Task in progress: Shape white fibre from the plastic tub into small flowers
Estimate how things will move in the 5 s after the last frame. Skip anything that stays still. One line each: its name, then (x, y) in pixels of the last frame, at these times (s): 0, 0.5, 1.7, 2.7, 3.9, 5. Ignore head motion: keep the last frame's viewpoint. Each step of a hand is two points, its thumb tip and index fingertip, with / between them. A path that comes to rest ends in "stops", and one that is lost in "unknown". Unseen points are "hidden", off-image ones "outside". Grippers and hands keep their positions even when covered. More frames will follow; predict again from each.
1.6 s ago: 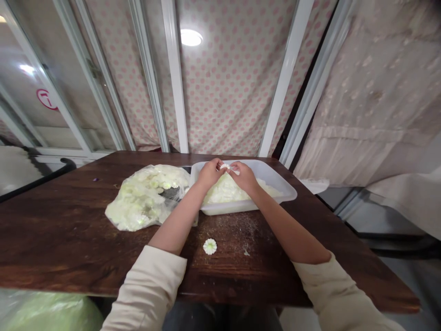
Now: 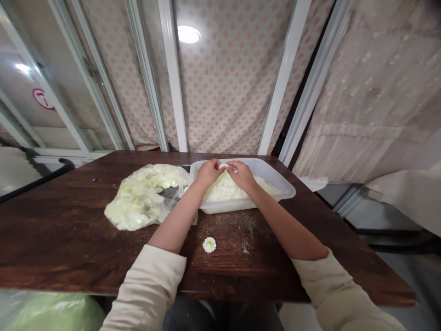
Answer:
left hand: (225, 167)/(220, 169) (225, 169)/(221, 170) (227, 168)/(222, 171) (225, 172)/(222, 172) (229, 173)/(226, 174) (231, 173)/(228, 178)
right hand: (227, 167)/(225, 164) (228, 168)/(225, 168) (228, 166)/(238, 172) (230, 164)/(236, 172) (234, 160)/(233, 160) (229, 166)/(232, 173)

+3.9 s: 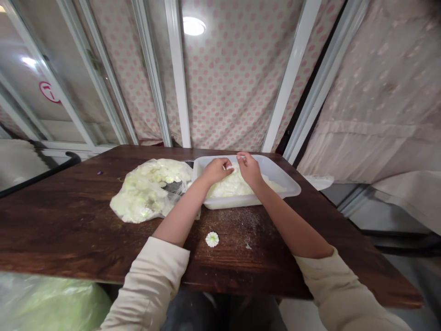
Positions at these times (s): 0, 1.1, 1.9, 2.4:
right hand: (237, 157)/(236, 156) (232, 162)/(235, 170) (233, 158)/(240, 171) (230, 170)/(224, 165)

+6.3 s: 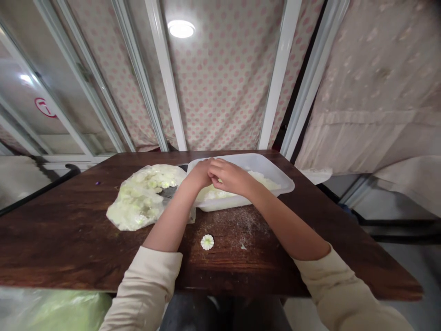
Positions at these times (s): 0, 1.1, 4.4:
left hand: (216, 172)/(218, 170) (213, 156)/(218, 154) (215, 166)/(213, 158)
right hand: (214, 177)/(213, 180) (210, 189)/(198, 176) unknown

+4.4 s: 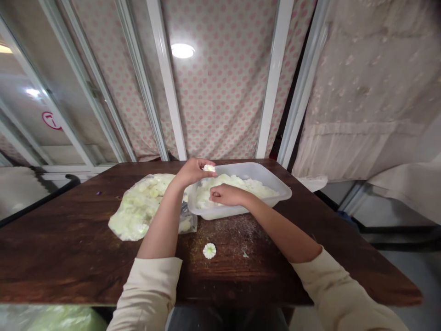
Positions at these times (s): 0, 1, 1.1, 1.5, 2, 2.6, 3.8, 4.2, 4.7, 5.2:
small white fabric flower stack: (209, 168) (220, 174) (224, 173) stops
left hand: (217, 176)/(214, 168) (225, 179)/(227, 172) (227, 180)/(230, 171) (229, 175)/(224, 181) (224, 172)/(224, 182) (228, 171)/(225, 187) (223, 172)/(223, 174) (222, 171)/(221, 173) (216, 167)/(215, 169) (217, 169)/(212, 170)

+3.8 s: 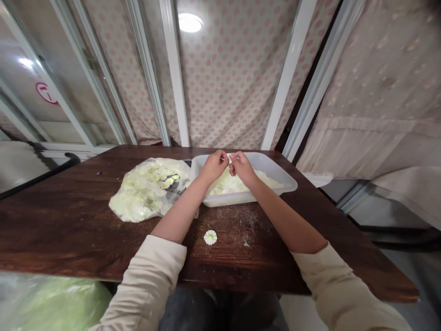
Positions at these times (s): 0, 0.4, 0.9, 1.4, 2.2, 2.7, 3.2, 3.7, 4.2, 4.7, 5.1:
small white fabric flower stack: (229, 160) (228, 162) (233, 161) (230, 162) (238, 158) (234, 160) (232, 162) (231, 157) (233, 157) (230, 163) (231, 164)
left hand: (229, 159)/(228, 161) (227, 158)/(226, 160) (221, 154)/(220, 155) (222, 156)/(217, 156) (229, 163)/(220, 157) (222, 160)/(215, 157) (235, 160)/(226, 165) (230, 158)/(224, 160) (230, 161)/(227, 162) (235, 158)/(229, 163) (232, 154)/(230, 163)
right hand: (229, 153)/(233, 159) (225, 158)/(225, 157) (231, 161)/(230, 159) (227, 161)/(226, 163) (229, 160)/(235, 158) (226, 163)/(232, 161) (225, 165)/(230, 164) (225, 161)/(234, 160) (236, 151)/(230, 161) (228, 153)/(229, 161) (231, 151)/(228, 160)

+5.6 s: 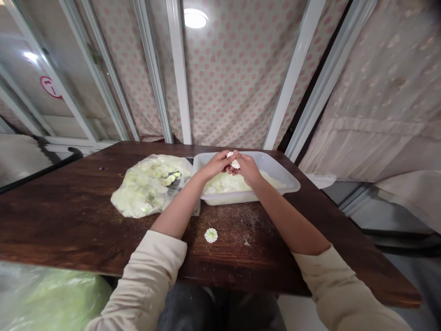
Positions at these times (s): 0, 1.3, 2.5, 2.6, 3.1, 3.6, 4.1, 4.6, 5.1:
left hand: (239, 157)/(234, 163) (233, 154)/(230, 162) (230, 151)/(226, 162) (229, 151)/(225, 162) (230, 151)/(226, 163) (231, 152)/(226, 163) (231, 153)/(226, 164) (231, 153)/(228, 165) (227, 151)/(224, 162)
right hand: (233, 150)/(231, 160) (231, 153)/(231, 159) (229, 155)/(235, 163) (229, 154)/(234, 163) (230, 154)/(232, 159) (229, 153)/(231, 164) (229, 155)/(233, 163) (229, 154)/(231, 164) (227, 157)/(230, 163)

